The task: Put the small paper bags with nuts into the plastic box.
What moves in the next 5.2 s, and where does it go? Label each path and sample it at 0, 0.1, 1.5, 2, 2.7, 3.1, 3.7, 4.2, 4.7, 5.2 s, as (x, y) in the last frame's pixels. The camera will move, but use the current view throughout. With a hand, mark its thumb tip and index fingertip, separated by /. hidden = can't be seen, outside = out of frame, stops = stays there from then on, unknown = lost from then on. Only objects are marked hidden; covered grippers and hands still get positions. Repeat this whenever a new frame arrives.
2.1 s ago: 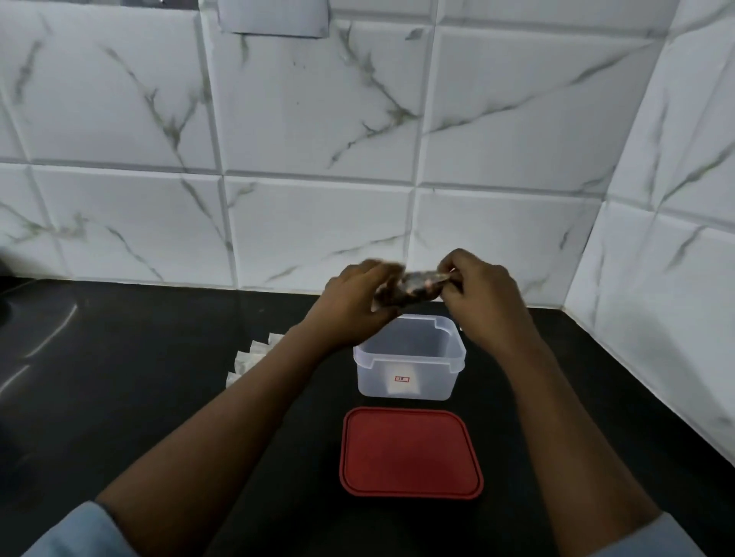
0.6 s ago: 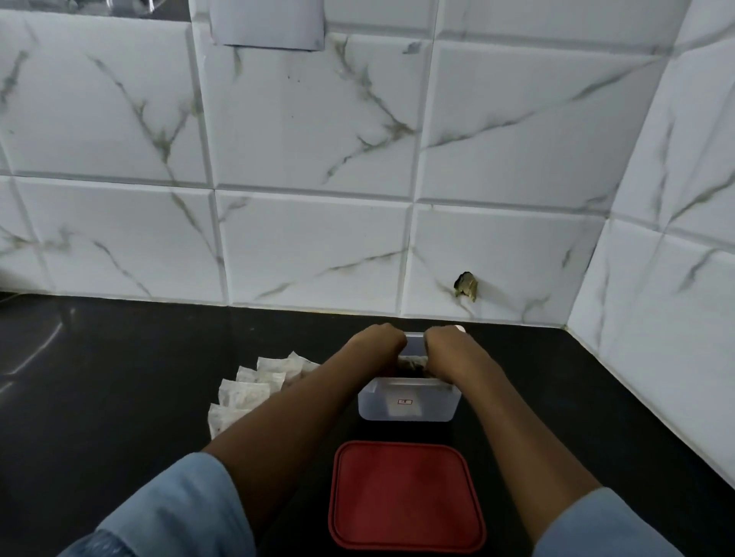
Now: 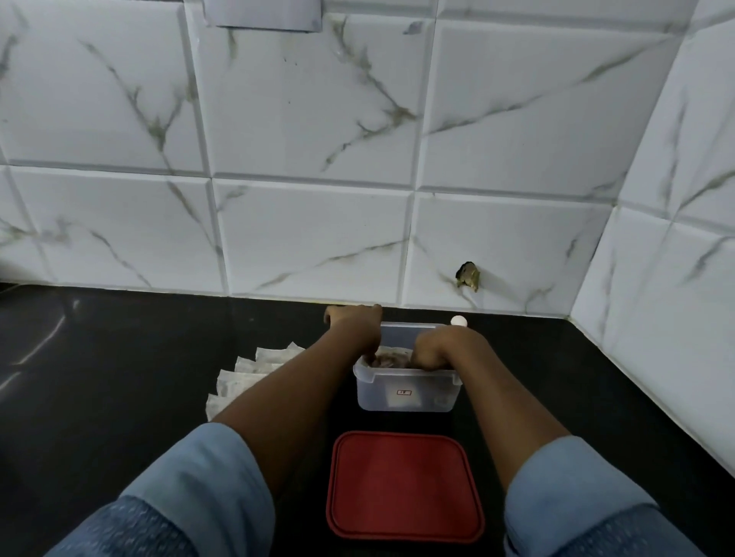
small paper bag of nuts: (217, 407) (217, 407) (346, 341) (377, 351) hidden hidden hidden hidden hidden hidden
small paper bag of nuts: (237, 385) (237, 385) hidden (242, 398) (306, 339) (416, 337) (415, 365) hidden hidden hidden
small paper bag of nuts: (255, 368) (255, 368) (255, 368) (255, 368) hidden hidden (259, 388) (320, 338) (380, 349) (372, 353)
left hand: (371, 359)/(371, 315) (378, 357)/(372, 313) (309, 352)/(294, 317) (228, 399)/(214, 378) (294, 340)/(288, 341) (296, 330)/(290, 324) (256, 388)/(240, 367) (321, 337)/(299, 306) (290, 333)/(282, 320) (272, 363)/(259, 338)
right hand: (411, 362)/(421, 361) (408, 363)/(418, 361) (359, 339)/(355, 338) (388, 361)/(387, 360) (343, 339)/(335, 316) (434, 335)/(428, 333) (404, 353)/(404, 359) (348, 314)/(351, 320) (401, 347)/(394, 334) (378, 358)/(374, 365)

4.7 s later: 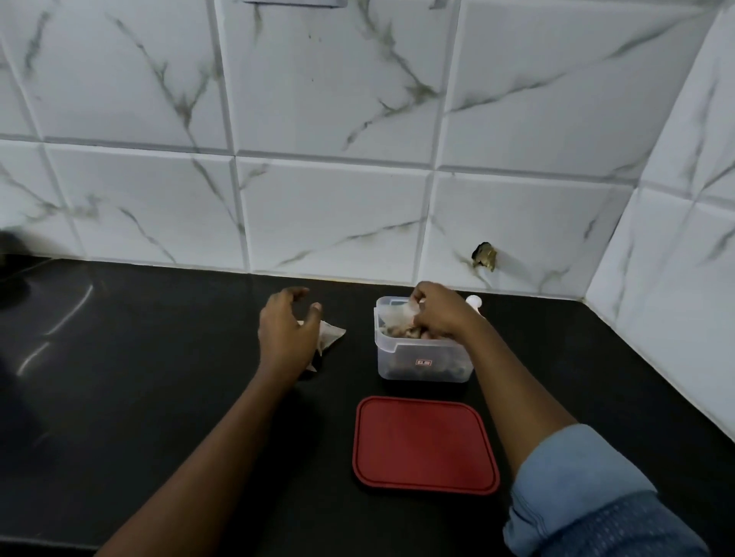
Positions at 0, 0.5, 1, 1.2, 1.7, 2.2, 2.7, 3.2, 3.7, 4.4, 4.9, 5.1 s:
small paper bag of nuts: (401, 320) (394, 324) (386, 327) (398, 323) (398, 323) hidden hidden hidden hidden hidden hidden hidden
small paper bag of nuts: (303, 335) (301, 335) (300, 336) (305, 325) (405, 284) (422, 323) (403, 326) hidden hidden hidden hidden hidden
small paper bag of nuts: (327, 336) (327, 336) (327, 336) (327, 336) (327, 336) (319, 333) (317, 326) (346, 317) (406, 293) (410, 324) stops
left hand: (315, 304)/(307, 292) (297, 332)/(283, 310) (295, 326)/(275, 306) (294, 314)/(277, 295) (295, 314)/(293, 310) (315, 333)/(289, 315) (313, 331)/(289, 306) (336, 328)/(323, 296) (315, 313)/(320, 308) (306, 315)/(316, 312) (354, 343)/(358, 369) (379, 383)/(360, 395)
right hand: (420, 320)/(413, 308) (398, 329)/(394, 337) (387, 297)/(382, 307) (319, 309)/(328, 289) (423, 289)/(417, 272) (432, 324)/(434, 313) (419, 327)/(414, 324) (344, 291)/(351, 287) (408, 292)/(402, 278) (417, 310)/(405, 309) (451, 386)/(460, 392) (450, 408)/(457, 395)

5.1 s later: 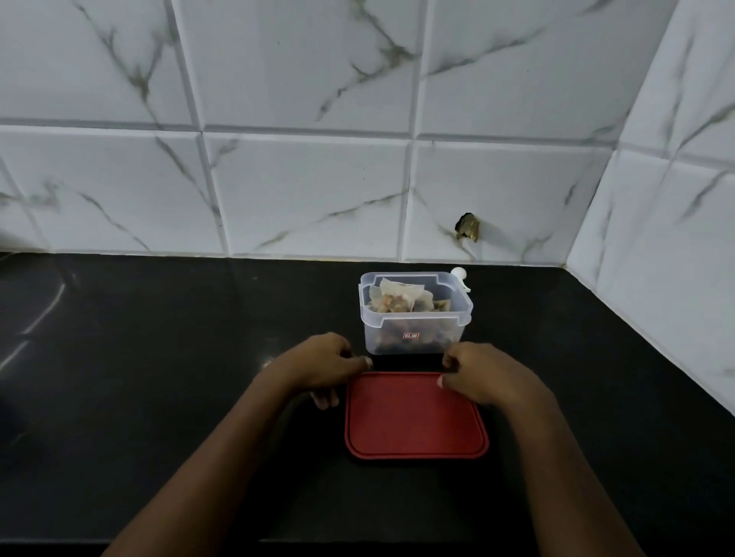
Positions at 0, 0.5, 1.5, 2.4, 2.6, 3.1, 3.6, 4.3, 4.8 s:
red plastic lid: (416, 415) (414, 329) (413, 289) (413, 288) (413, 289) (415, 290) (415, 290) (412, 296) (416, 279)
left hand: (367, 359)/(349, 372) (367, 276)/(359, 297) (375, 318)/(371, 302) (377, 318)/(371, 301) (384, 311)/(365, 273) (380, 298)/(359, 274) (391, 276)/(380, 252) (412, 284)/(393, 263) (365, 256)/(384, 272)
right hand: (439, 379)/(446, 366) (448, 302)/(454, 285) (453, 316)/(451, 305) (450, 314)/(453, 304) (461, 296)/(462, 279) (461, 295)/(461, 280) (437, 272)/(443, 252) (416, 286)/(419, 263) (462, 266)/(445, 272)

